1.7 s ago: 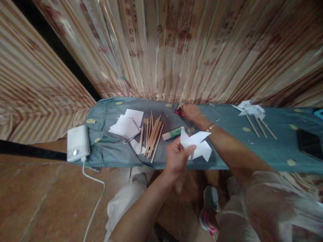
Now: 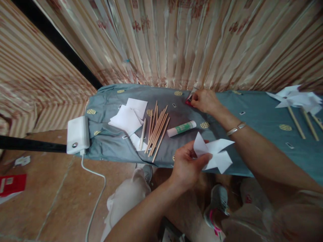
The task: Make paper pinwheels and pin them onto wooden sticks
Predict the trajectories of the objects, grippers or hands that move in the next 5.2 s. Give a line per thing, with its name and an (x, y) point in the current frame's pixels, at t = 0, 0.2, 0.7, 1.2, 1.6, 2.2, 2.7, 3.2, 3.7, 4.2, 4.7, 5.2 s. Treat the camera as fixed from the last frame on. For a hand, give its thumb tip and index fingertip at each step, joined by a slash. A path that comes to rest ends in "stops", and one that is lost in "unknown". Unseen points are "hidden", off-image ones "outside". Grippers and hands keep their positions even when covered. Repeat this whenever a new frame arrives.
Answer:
white paper pinwheel: (213, 153) (213, 153) (218, 154) (207, 145) (200, 143) (194, 137) (188, 138) (196, 143) (200, 145) (201, 144) (207, 143) (210, 143)
metal thumbtack: hidden hidden hidden hidden hidden hidden hidden hidden (217, 150) (222, 150) (231, 150) (213, 152)
left hand: (217, 157)/(208, 147) (220, 157)/(209, 147) (225, 157)/(213, 147) (224, 154)/(209, 141) (230, 158)/(207, 142) (199, 140)/(189, 132) (194, 140)/(184, 134) (204, 147)/(191, 136) (206, 148)/(194, 140) (207, 149)/(198, 139) (213, 148)/(203, 139) (217, 150)/(207, 142)
right hand: (192, 101)/(193, 103) (194, 100)/(193, 103) (196, 98)/(194, 101) (209, 142)/(205, 141) (211, 146)/(206, 143) (206, 143)/(207, 137) (215, 140)/(212, 141) (210, 144)/(207, 145) (212, 145)/(208, 147) (227, 142)/(225, 143) (236, 153)/(235, 156) (218, 155)/(215, 155)

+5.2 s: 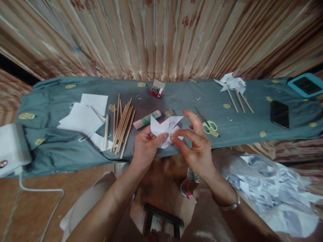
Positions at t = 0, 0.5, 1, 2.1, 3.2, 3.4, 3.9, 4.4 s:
left hand: (171, 134)/(165, 128) (172, 134)/(166, 129) (172, 134)/(166, 128) (172, 135)/(166, 127) (174, 135)/(168, 130) (174, 135)/(169, 131) stops
right hand: (173, 138)/(172, 139) (172, 137)/(171, 139) (172, 137)/(171, 138) (172, 136)/(172, 137) (172, 136)/(179, 115) stops

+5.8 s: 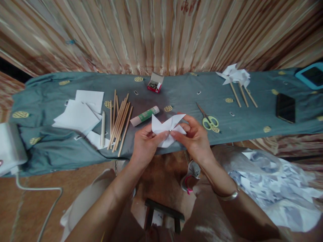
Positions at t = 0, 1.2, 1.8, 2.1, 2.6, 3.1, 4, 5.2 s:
white paper pinwheel: (169, 129) (169, 128) (170, 127) (174, 127) (177, 126) (179, 126) (174, 148) (170, 141)
wooden stick: (126, 131) (126, 131) (126, 131) (126, 128) (127, 124) (127, 121) (165, 154) (165, 152)
left hand: (173, 133)/(167, 129) (174, 130)/(168, 128) (168, 125)/(165, 124) (139, 121)/(141, 119) (125, 130)/(129, 124) (120, 128)/(123, 124) (169, 155)/(168, 157) unknown
right hand: (171, 133)/(177, 116) (171, 130)/(175, 119) (172, 128)/(175, 119) (176, 128)/(179, 118) (180, 127)/(183, 117) (183, 126)/(185, 117) (179, 150)/(179, 138) (180, 139)/(174, 139)

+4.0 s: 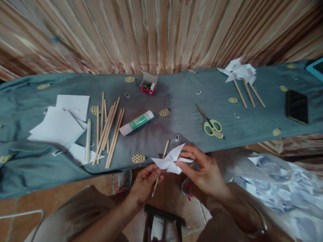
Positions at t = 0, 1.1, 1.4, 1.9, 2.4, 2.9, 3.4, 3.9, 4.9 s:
white paper pinwheel: (172, 161) (167, 153) (167, 152) (167, 152) (168, 150) (166, 144) (166, 143) (166, 142) (169, 142)
wooden stick: (160, 168) (162, 165) (162, 164) (162, 164) (162, 171) (163, 181) (165, 190) (166, 189) (166, 187)
right hand: (177, 163)/(177, 149) (178, 150)/(171, 151) (178, 149)/(170, 149) (178, 149)/(170, 149) (173, 146)/(171, 146) (171, 144)/(169, 140) stops

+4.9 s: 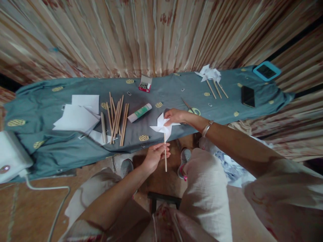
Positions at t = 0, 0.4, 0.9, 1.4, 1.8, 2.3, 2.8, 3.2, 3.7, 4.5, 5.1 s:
white paper pinwheel: (164, 126) (164, 126) (164, 125) (164, 125) (164, 125) (164, 125) (163, 124) (163, 124) (162, 123) (165, 109) (166, 101)
wooden stick: (166, 150) (164, 150) (165, 148) (168, 150) (168, 150) (166, 148) (163, 148) (162, 148) (161, 146) (164, 133) (165, 125)
metal thumbtack: hidden hidden hidden hidden hidden hidden hidden hidden (162, 122) (165, 107) (166, 99)
left hand: (169, 144)/(169, 146) (169, 144)/(168, 146) (170, 144)/(169, 146) (173, 144)/(171, 145) (172, 143)/(172, 145) (170, 143)/(169, 145) (168, 144)/(167, 145) (167, 144)/(166, 145) (166, 142)/(166, 144) (170, 128)/(168, 130) (171, 120)/(168, 122)
right hand: (164, 127)/(164, 124) (164, 128)/(165, 124) (165, 127)/(164, 123) (164, 127)/(164, 122) (164, 128)/(164, 122) (162, 127)/(164, 122) (162, 127)/(164, 122) (162, 126)/(164, 121) (162, 121)/(165, 119) (177, 105)/(174, 108) (175, 107)/(174, 111)

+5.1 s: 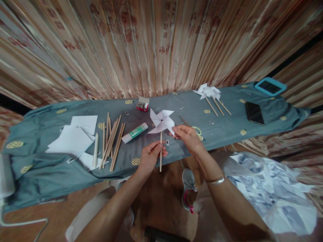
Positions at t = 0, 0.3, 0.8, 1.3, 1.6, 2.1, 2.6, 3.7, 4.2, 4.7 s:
white paper pinwheel: (162, 122) (161, 120) (158, 121) (158, 121) (158, 120) (162, 122) (169, 127) (169, 125) (167, 123) (165, 122)
metal thumbtack: (162, 120) (161, 120) (159, 120) (159, 121) (159, 120) (162, 121) (169, 126) (169, 125) (167, 123) (165, 122)
left hand: (166, 143)/(165, 143) (165, 142)/(164, 142) (163, 142)/(164, 142) (163, 142)/(163, 143) (163, 143)/(163, 145) (166, 145)/(165, 145) (170, 149)/(169, 149) (171, 148)/(169, 147) (169, 146)/(168, 145) (168, 145)/(167, 145)
right hand: (170, 128)/(172, 132) (168, 130)/(170, 134) (161, 134)/(165, 139) (156, 135)/(160, 141) (154, 139)/(159, 146) (186, 115)/(185, 118) (178, 117)/(177, 119) (175, 122)/(177, 127) (173, 124)/(177, 129) (171, 126)/(172, 129)

